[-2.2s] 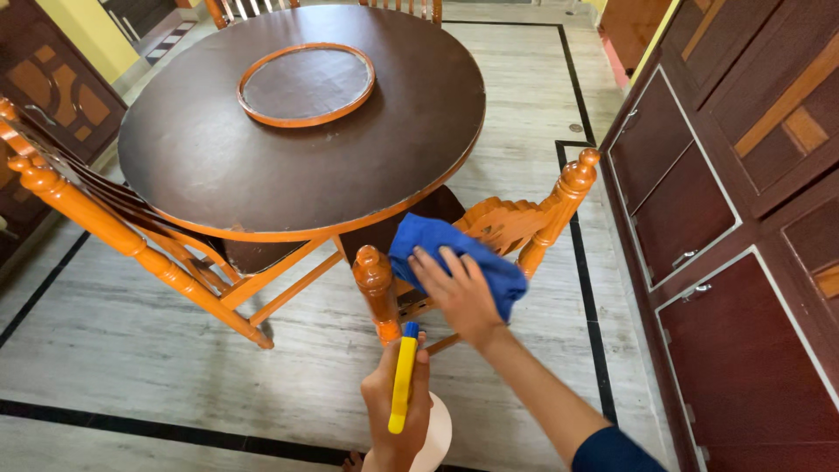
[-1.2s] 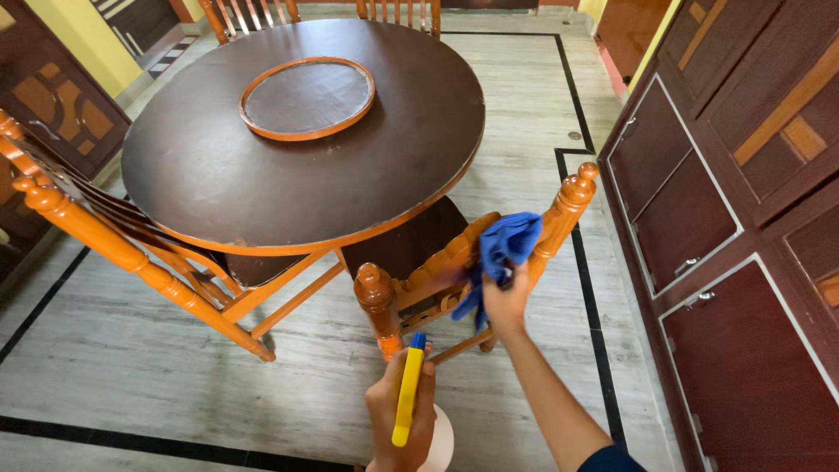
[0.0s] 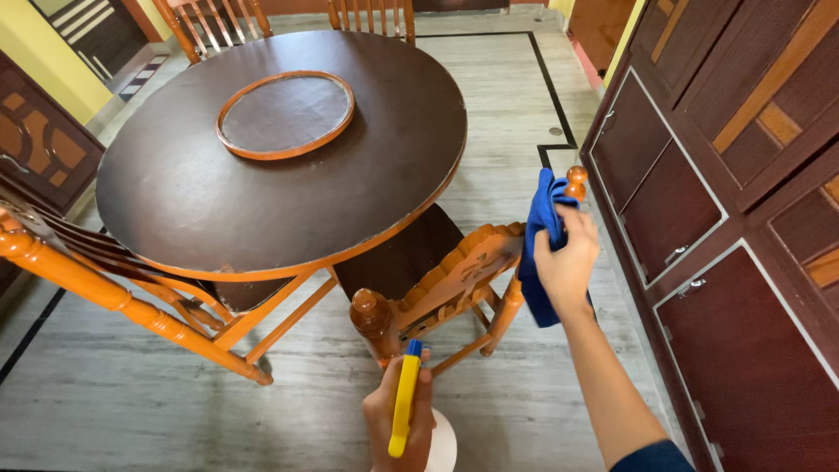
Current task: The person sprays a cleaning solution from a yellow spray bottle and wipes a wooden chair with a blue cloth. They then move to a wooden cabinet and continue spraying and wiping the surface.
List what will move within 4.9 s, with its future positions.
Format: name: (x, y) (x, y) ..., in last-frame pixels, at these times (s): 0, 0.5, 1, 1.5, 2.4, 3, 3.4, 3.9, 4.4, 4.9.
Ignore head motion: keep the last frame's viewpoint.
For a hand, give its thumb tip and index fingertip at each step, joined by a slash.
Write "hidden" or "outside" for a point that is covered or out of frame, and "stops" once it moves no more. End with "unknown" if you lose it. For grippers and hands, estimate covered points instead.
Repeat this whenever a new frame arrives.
white spray bottle with yellow and blue trigger head: (421, 427) (398, 432) (388, 410) (375, 415) outside outside (413, 461) (416, 448) (433, 422) (453, 406)
blue cloth: (547, 244) (502, 259) (441, 272) (459, 261) (386, 320) (504, 308) (445, 294) (505, 252) (580, 198) (545, 322)
left hand: (424, 372)/(425, 357) (404, 375)/(405, 360) (399, 356)/(403, 344) (387, 358)/(391, 357) (374, 416)/(375, 403) (384, 422)/(382, 408) (415, 400)/(415, 388) (415, 391)/(413, 378) (430, 370)/(427, 357) (472, 349)/(469, 350)
right hand: (543, 232)/(553, 210) (505, 240)/(496, 217) (427, 318)/(414, 278) (470, 305)/(458, 265) (388, 369)/(379, 346) (507, 313)/(529, 280) (438, 333)/(450, 281) (488, 266)/(527, 235) (548, 220)/(599, 189) (547, 311)/(552, 294)

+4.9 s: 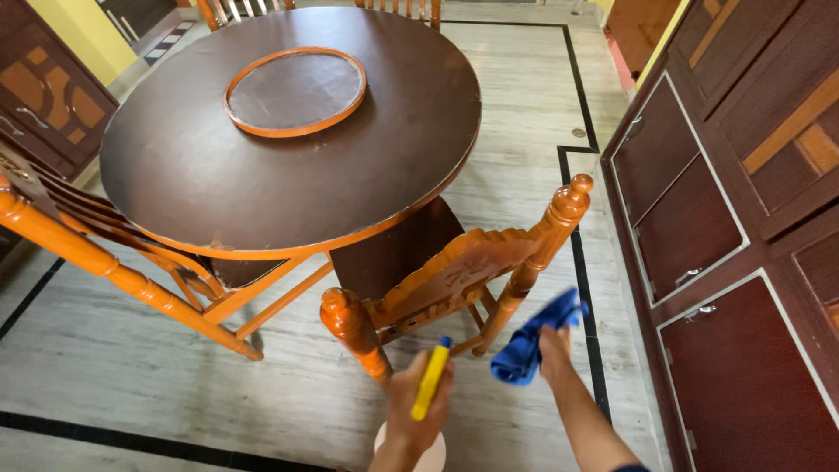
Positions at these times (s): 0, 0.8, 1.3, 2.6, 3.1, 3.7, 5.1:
white spray bottle with yellow and blue trigger head: (417, 422) (421, 414) (404, 385) (404, 376) (412, 356) (435, 351) (502, 353)
blue cloth: (537, 337) (478, 287) (473, 309) (473, 304) (445, 322) (476, 305) (740, 345)
left hand: (445, 364)/(442, 364) (444, 355)/(444, 356) (432, 353)/(435, 337) (418, 367)/(426, 347) (422, 351)/(429, 332) (443, 344)/(453, 335) (548, 312)/(562, 309)
right hand: (540, 326)/(549, 308) (496, 268)/(507, 263) (495, 294)/(482, 284) (482, 297)/(465, 284) (469, 299)/(454, 291) (495, 282)/(472, 279) (755, 337)/(778, 295)

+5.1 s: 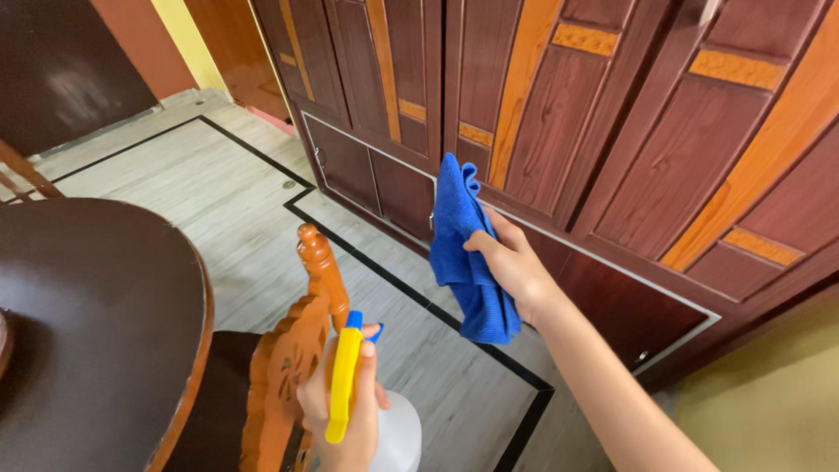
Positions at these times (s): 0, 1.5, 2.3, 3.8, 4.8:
white spray bottle with yellow and blue trigger head: (368, 412) (658, 13) outside outside outside
blue cloth: (469, 253) outside outside outside hidden
left hand: (367, 347)/(374, 334) outside outside unknown
right hand: (469, 244)/(457, 212) outside outside unknown

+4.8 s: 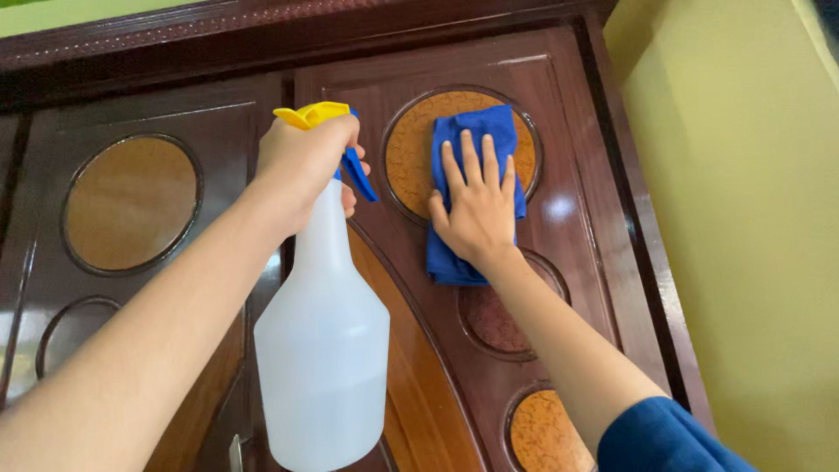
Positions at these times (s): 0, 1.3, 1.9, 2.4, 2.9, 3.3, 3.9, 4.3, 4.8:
white spray bottle with yellow and blue trigger head: (323, 304) (363, 284) (381, 267) (321, 265) (280, 260) (294, 262) (342, 254) (335, 258) (315, 269)
blue cloth: (473, 193) (491, 156) (572, 181) (506, 140) (376, 149) (361, 180) (556, 122) (462, 151) (372, 226)
left hand: (354, 140)/(355, 149) (390, 152)/(386, 161) (406, 136)/(403, 139) (350, 127)/(347, 130) (310, 119)/(309, 122) (323, 119)/(325, 125) (370, 118)/(370, 122) (366, 123)/(366, 124) (354, 126)/(354, 131)
right hand: (434, 197)/(447, 143) (464, 162)/(471, 108) (538, 182)/(578, 130) (475, 138)/(493, 95) (345, 153)/(353, 115) (307, 189)/(308, 151) (521, 120)/(548, 76) (433, 158)/(450, 112) (344, 250)/(334, 210)

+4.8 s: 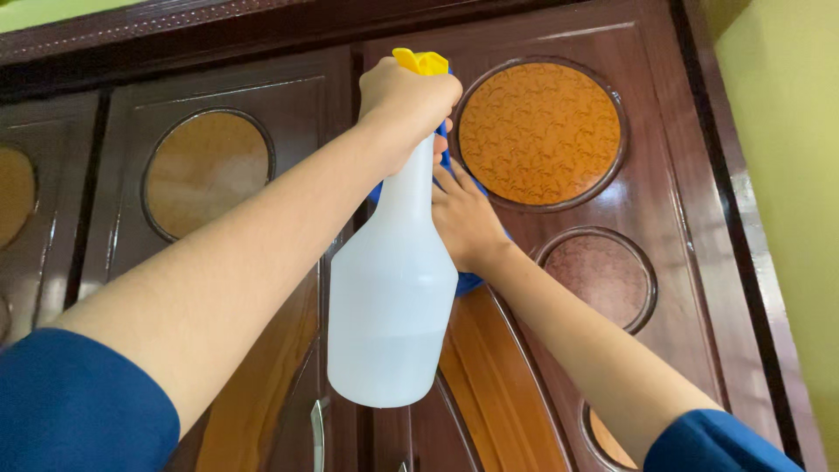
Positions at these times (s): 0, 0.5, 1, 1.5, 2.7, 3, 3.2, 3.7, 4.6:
white spray bottle with yellow and blue trigger head: (397, 244) (408, 266) (351, 273) (386, 219) (332, 208) (373, 211) (392, 218) (389, 226) (364, 250)
blue cloth: (443, 203) (654, 161) (533, 166) (590, 168) (418, 113) (497, 66) (605, 57) (620, 82) (461, 162)
left hand: (445, 96)/(443, 102) (455, 117)/(449, 120) (399, 127)/(396, 127) (420, 80)/(418, 86) (385, 65)/(380, 71) (417, 64)/(413, 71) (436, 76)/(432, 78) (436, 83)/(433, 86) (408, 105)/(406, 110)
right hand: (414, 227)/(405, 187) (616, 167)/(646, 116) (501, 179)/(517, 129) (556, 167)/(591, 118) (386, 129)/(383, 91) (476, 81)/(482, 35) (576, 64)/(591, 17) (589, 85)/(604, 43) (447, 189)/(441, 143)

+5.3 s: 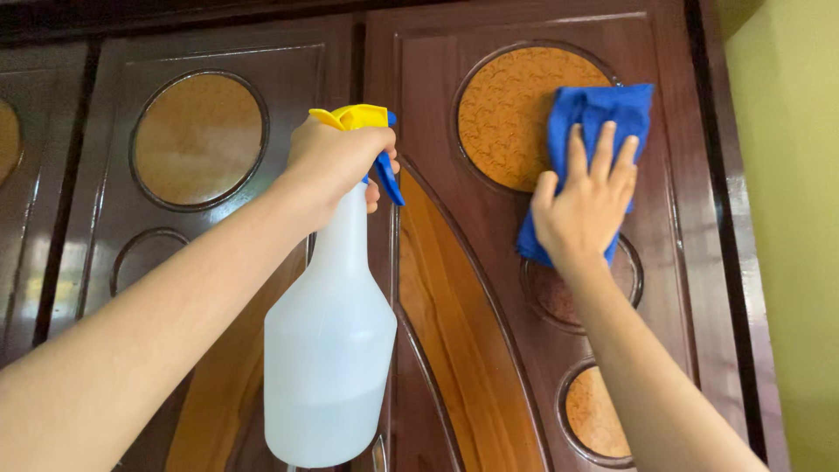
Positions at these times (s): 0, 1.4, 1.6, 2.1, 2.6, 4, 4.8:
white spray bottle with yellow and blue trigger head: (333, 302) (438, 413) (436, 437) outside outside outside outside
blue cloth: (587, 170) (675, 246) (705, 278) (568, 245) (391, 289) (481, 280) (470, 289)
left hand: (387, 145)/(386, 153) (494, 251)/(491, 261) (490, 279)/(486, 286) (415, 323)/(413, 326) (369, 341)/(373, 348) (392, 367)/(397, 376) (376, 380)/(379, 396)
right hand: (551, 174)/(578, 128) (643, 262)/(663, 206) (665, 291)/(702, 236) (539, 260)/(551, 210) (376, 319)/(353, 269) (451, 304)/(460, 252) (459, 320)/(449, 268)

